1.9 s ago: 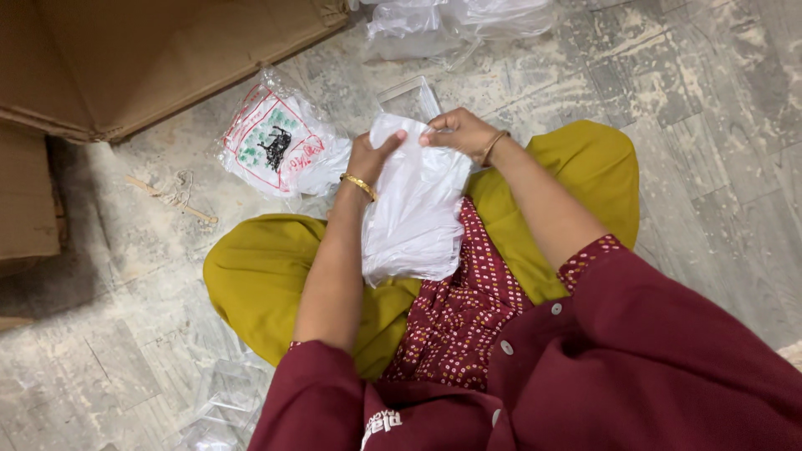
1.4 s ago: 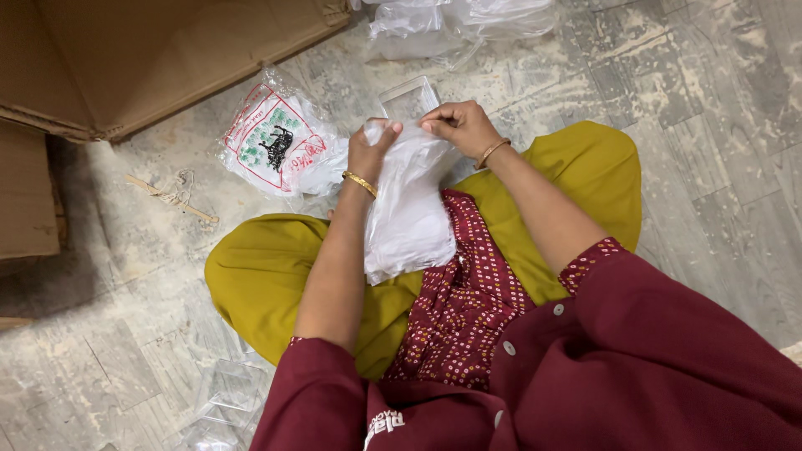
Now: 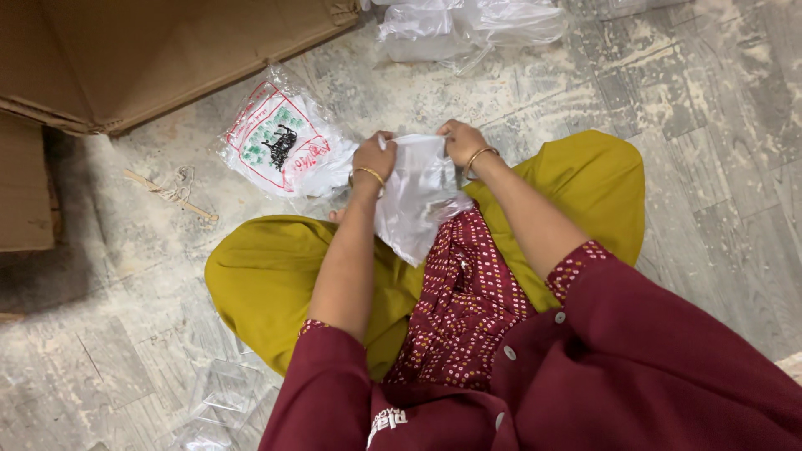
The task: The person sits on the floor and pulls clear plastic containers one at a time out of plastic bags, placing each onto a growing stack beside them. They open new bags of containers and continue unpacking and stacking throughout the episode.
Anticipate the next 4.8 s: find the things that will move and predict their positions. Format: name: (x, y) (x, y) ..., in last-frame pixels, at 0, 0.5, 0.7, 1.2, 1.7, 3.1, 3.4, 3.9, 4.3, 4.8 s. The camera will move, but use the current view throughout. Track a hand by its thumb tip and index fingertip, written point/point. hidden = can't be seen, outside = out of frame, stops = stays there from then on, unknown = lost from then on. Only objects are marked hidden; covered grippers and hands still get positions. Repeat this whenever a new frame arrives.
bundle of translucent white plastic bags: (407, 225) (407, 226) (403, 226) (407, 222) (372, 240) (363, 263) (359, 266) (362, 264) (365, 241) (382, 231)
clear plastic container: hidden hidden (412, 159) (437, 91) hidden hidden hidden hidden hidden hidden
thin clear plastic bag: (417, 175) (413, 168) (411, 163) (431, 98) outside outside outside outside outside hidden
stack of clear plastic containers: (642, 5) (642, 5) (642, 5) (642, 5) (642, 5) outside outside outside outside (521, 13)
left hand: (395, 131)/(388, 123) (391, 121)/(390, 121) (394, 140)/(380, 122) (417, 125)/(409, 110) (391, 155)/(391, 151) (387, 178)/(390, 174) (381, 182)/(383, 180) (384, 183)/(385, 179) (389, 163)/(391, 158) (403, 142)/(405, 136)
right hand: (439, 132)/(426, 127) (424, 116)/(416, 111) (426, 120)/(423, 123) (462, 28)/(437, 43) outside (597, 27)/(637, 20) (593, 9)/outside (591, 17)/outside (549, 45)/(621, 9) (463, 95)/(518, 38)

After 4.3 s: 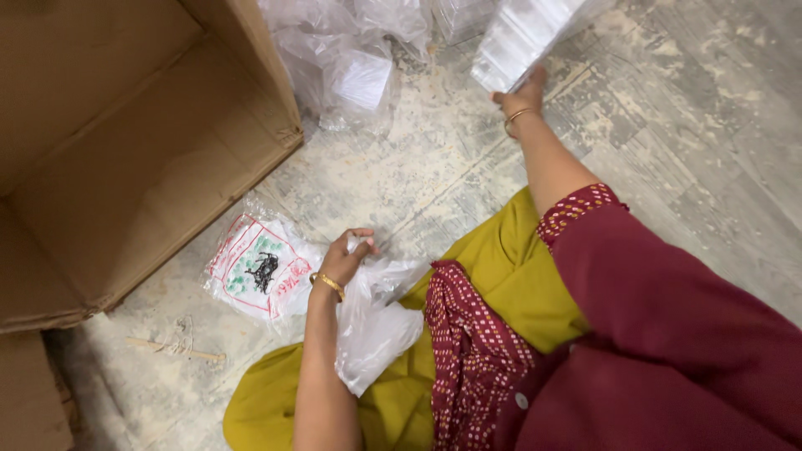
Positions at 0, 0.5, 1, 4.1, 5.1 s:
bundle of translucent white plastic bags: (373, 319) (386, 306) (406, 329) (384, 276) (421, 312)
stack of clear plastic containers: (526, 38) (448, 84) (391, 144) (419, 232) (419, 232)
thin clear plastic bag: hidden hidden hidden (406, 133) (414, 14)
clear plastic container: hidden hidden hidden (379, 115) (412, 4)
left hand: (373, 238)/(373, 231) (380, 219)/(380, 211) (377, 235)/(398, 238) (325, 148)/(326, 145) (405, 253)/(400, 227)
right hand: (483, 90)/(534, 42) (420, 158)/(453, 96) (393, 219)/(401, 161) (429, 81)/(422, 82) outside

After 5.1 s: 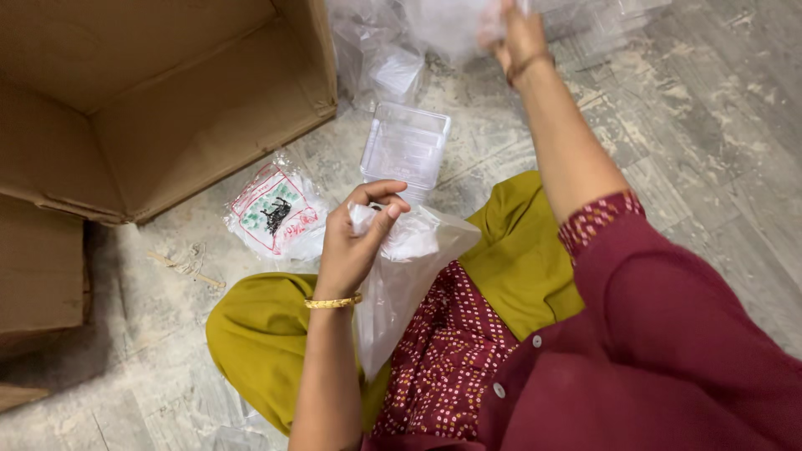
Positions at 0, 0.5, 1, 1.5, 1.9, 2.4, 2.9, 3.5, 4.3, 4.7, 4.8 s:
bundle of translucent white plastic bags: (403, 266) (407, 266) (410, 272) (387, 286) (371, 218) (366, 247) (382, 251) (403, 292) (401, 300) (405, 296) (409, 297)
thin clear plastic bag: hidden hidden hidden (426, 221) (418, 176) (436, 178) (446, 205) (433, 259) (426, 75) hidden hidden
clear plastic container: (406, 143) (406, 143) (406, 143) (406, 143) (406, 143) (406, 143) (416, 150) (424, 273) (422, 76) hidden hidden
left hand: (399, 208)/(400, 188) (390, 188)/(406, 175) (402, 199)/(403, 183) (373, 192)/(381, 206) (367, 99)/(344, 107) (369, 98)/(372, 118) (365, 129)/(373, 135) (401, 156)/(400, 147) (360, 220)/(389, 224) (371, 214)/(405, 226) (379, 212)/(413, 226)
right hand: outside (474, 101)/(447, 91) (450, 188)/(445, 180) (495, 191)/(486, 219) (468, 101)/(465, 96) (468, 91)/(464, 85) (469, 114)/(465, 108) (445, 195)/(433, 219) (471, 38)/(465, 44) (475, 191)/(462, 191) (457, 227)/(446, 218)

